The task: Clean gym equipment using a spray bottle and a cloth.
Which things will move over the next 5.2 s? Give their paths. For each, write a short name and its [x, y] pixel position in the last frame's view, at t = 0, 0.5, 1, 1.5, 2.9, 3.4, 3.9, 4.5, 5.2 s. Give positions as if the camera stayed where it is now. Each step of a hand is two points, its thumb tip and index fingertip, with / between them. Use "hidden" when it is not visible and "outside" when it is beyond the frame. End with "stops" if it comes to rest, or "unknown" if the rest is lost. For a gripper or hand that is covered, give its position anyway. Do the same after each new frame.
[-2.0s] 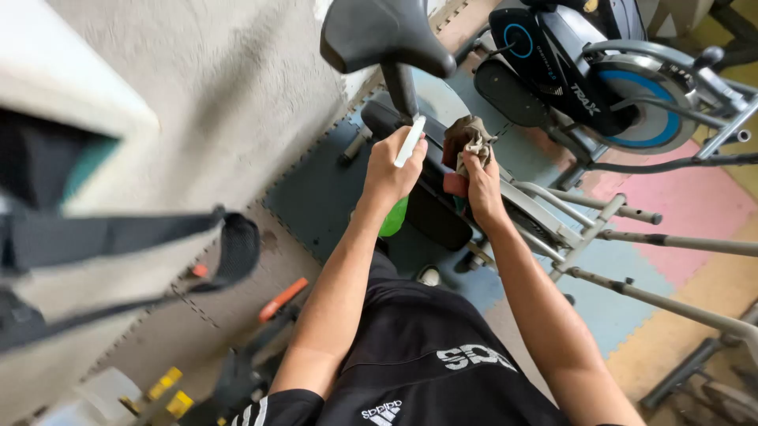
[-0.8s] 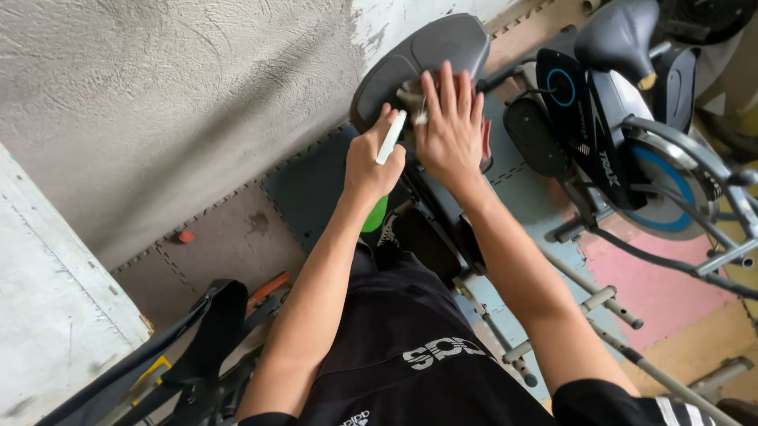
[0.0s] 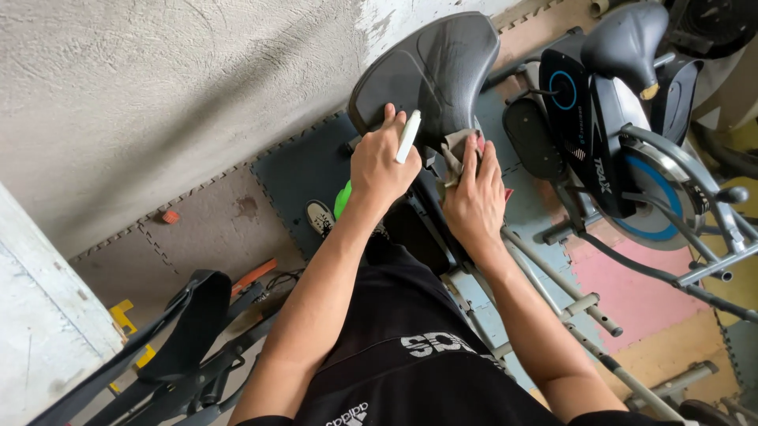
green spray bottle with white nozzle: [378, 173] [370, 169] [364, 156] [347, 170] [337, 187] [333, 188] [335, 187] [376, 180] [376, 178]
red and brown cloth: [469, 163] [473, 49] [463, 152] [465, 48] [434, 64] [410, 120] [384, 83] [484, 149] [463, 80]
left hand: [403, 138]/[401, 116] [401, 137]/[398, 110] [377, 119]/[379, 73] [360, 137]/[356, 68] [345, 160]/[342, 92] [340, 160]/[340, 103] [341, 160]/[332, 99] [389, 150]/[396, 108] [407, 163]/[399, 113]
right hand: [457, 175]/[476, 134] [476, 29]/[518, 2] [429, 168]/[426, 127] [428, 24]/outside [397, 50]/[404, 16] [370, 141]/[360, 107] [349, 90]/[356, 74] [464, 173]/[482, 127] [443, 83]/[473, 35]

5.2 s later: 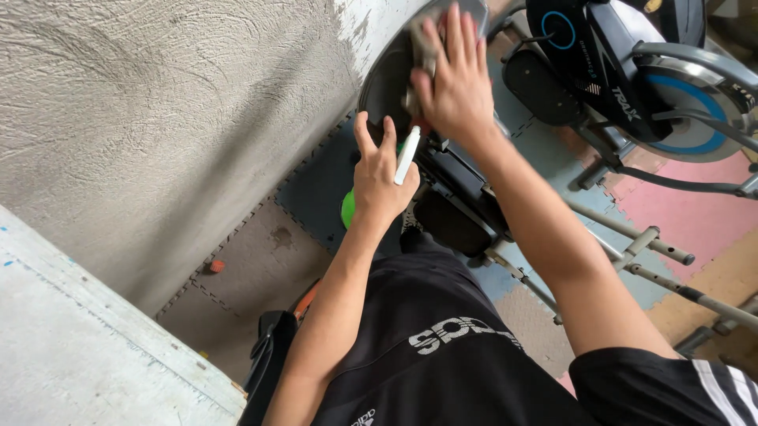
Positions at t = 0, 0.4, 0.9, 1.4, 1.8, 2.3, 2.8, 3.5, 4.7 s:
green spray bottle with white nozzle: [380, 186] [394, 187] [398, 186] [393, 189] [384, 181] [395, 198] [413, 202] [397, 196] [380, 188]
red and brown cloth: [436, 65] [464, 101] [475, 127] [443, 80] [479, 129] [457, 158] [449, 161] [398, 133] [392, 108]
left hand: [406, 162]/[384, 117] [418, 161]/[398, 107] [418, 156]/[399, 115] [414, 159]/[402, 113] [402, 156]/[403, 110] [406, 179]/[411, 162] [421, 182]/[421, 180] [402, 181]/[398, 168] [381, 179]/[377, 167]
right hand: [417, 75]/[432, 20] [464, 95]/[480, 68] [457, 150]/[490, 92] [430, 72]/[466, 32] [477, 146]/[457, 122] [468, 174]/[459, 154] [458, 169]/[451, 149] [398, 142]/[389, 127] [384, 122]/[380, 113]

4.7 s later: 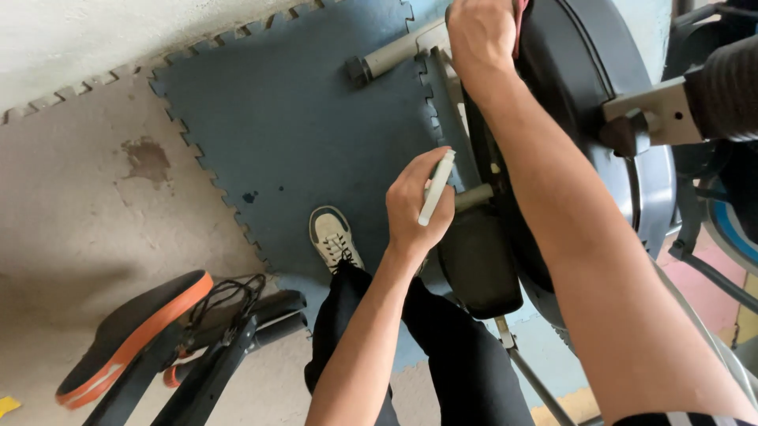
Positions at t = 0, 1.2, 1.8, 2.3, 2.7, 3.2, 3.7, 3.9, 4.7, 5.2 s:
green spray bottle with white nozzle: [423, 204] [441, 170] [440, 170] [443, 171] [443, 174] [441, 175] [431, 177] [433, 168] [433, 160] [430, 161]
red and brown cloth: [509, 14] [497, 63] [513, 75] [555, 115] [512, 88] [511, 60] [455, 69] [443, 66] [405, 89] [403, 103]
left hand: [436, 185]/[442, 152] [452, 154]/[459, 117] [454, 157]/[462, 122] [456, 158]/[464, 122] [453, 160]/[461, 126] [450, 158]/[456, 127] [443, 162]/[443, 134] [441, 154]/[446, 121] [439, 144]/[442, 116] [443, 145]/[444, 115]
right hand: [472, 38]/[477, 10] [479, 98]/[482, 71] [485, 92]/[492, 54] [524, 129]/[525, 91] [484, 99]/[486, 67] [480, 80]/[481, 48] [438, 90]/[435, 71] [428, 78]/[418, 55] [405, 111]/[401, 84] [408, 120]/[413, 89]

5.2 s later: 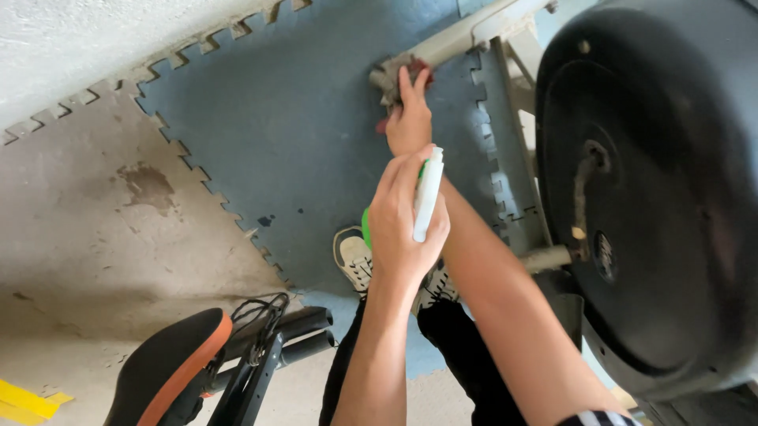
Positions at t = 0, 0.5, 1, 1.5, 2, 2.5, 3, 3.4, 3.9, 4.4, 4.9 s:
green spray bottle with white nozzle: [407, 213] [422, 220] [424, 227] [430, 228] [432, 224] [434, 231] [435, 233] [434, 231] [439, 227] [442, 237] [441, 242]
red and brown cloth: [400, 83] [522, 71] [523, 104] [507, 78] [554, 135] [566, 95] [523, 73] [539, 143] [518, 145] [499, 146] [485, 84]
left hand: [427, 188]/[428, 149] [445, 197]/[452, 163] [447, 205]/[453, 170] [451, 200]/[454, 166] [459, 199]/[464, 166] [463, 209]/[465, 175] [472, 217]/[473, 178] [471, 225]/[479, 180] [473, 220]/[482, 179] [471, 222]/[476, 184] [460, 226]/[468, 192]
right hand: [406, 103]/[412, 64] [488, 113]/[499, 97] [487, 137]/[494, 126] [488, 118]/[496, 107] [533, 155]/[540, 121] [532, 144]/[532, 102] [503, 96]/[503, 65] [529, 186]/[523, 143] [484, 107]/[488, 93] [491, 175]/[486, 147] [498, 113]/[491, 74]

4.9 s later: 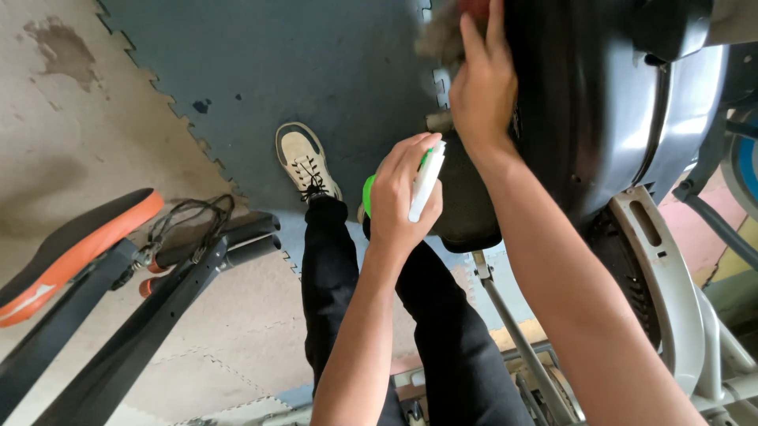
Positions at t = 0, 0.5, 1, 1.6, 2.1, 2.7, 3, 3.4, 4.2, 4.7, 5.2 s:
green spray bottle with white nozzle: [405, 189] [398, 195] [394, 192] [439, 193] [430, 199] [449, 209] [461, 225] [455, 219] [462, 206] [460, 199] [458, 194]
red and brown cloth: [462, 28] [480, 108] [469, 112] [577, 120] [558, 37] [510, 184] [500, 180] [506, 188] [500, 158] [495, 144] [496, 142]
black elliptical foot pedal: [463, 199] [463, 199] [463, 199] [463, 199] [463, 199] [494, 188] [499, 192] [502, 196] [493, 152] [491, 110] [482, 96]
left hand: [425, 174]/[434, 137] [409, 174]/[405, 135] [408, 167]/[407, 133] [476, 176]/[463, 134] [463, 177]/[464, 140] [480, 185]/[481, 157] [486, 199]/[487, 139] [490, 201]/[484, 141] [488, 185]/[470, 130] [481, 175]/[472, 127] [483, 169]/[474, 122]
right hand: [474, 63]/[469, 17] [438, 122]/[442, 100] [437, 137]/[438, 116] [544, 165]/[535, 114] [516, 71]/[509, 21] [510, 184]/[513, 167] [480, 175]/[487, 176] [484, 186]/[485, 181] [498, 154]/[504, 152] [487, 147]/[502, 127] [486, 149]/[485, 130]

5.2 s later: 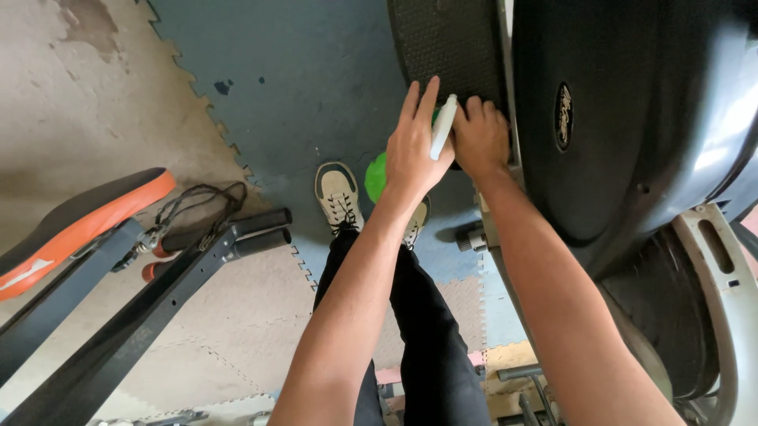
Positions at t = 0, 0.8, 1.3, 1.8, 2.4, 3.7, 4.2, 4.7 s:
green spray bottle with white nozzle: [412, 156] [410, 156] [417, 148] [426, 136] [428, 138] [461, 179] [421, 193] [424, 181]
red and brown cloth: [464, 118] [457, 107] [530, 34] [516, 27] hidden [538, 167] [529, 65] [552, 69]
left hand: [440, 133]/[433, 79] [435, 130]/[429, 81] [436, 125]/[441, 83] [454, 118]/[454, 70] [458, 123]/[466, 77] [505, 156]/[511, 114] [456, 173]/[461, 133] [454, 161]/[464, 122]
right hand: [454, 126]/[455, 104] [449, 114]/[451, 88] [512, 54]/[507, 32] [515, 33]/[524, 10] [513, 37]/[513, 5] [474, 175]/[494, 143] [515, 75]/[527, 28] [542, 100]/[548, 56]

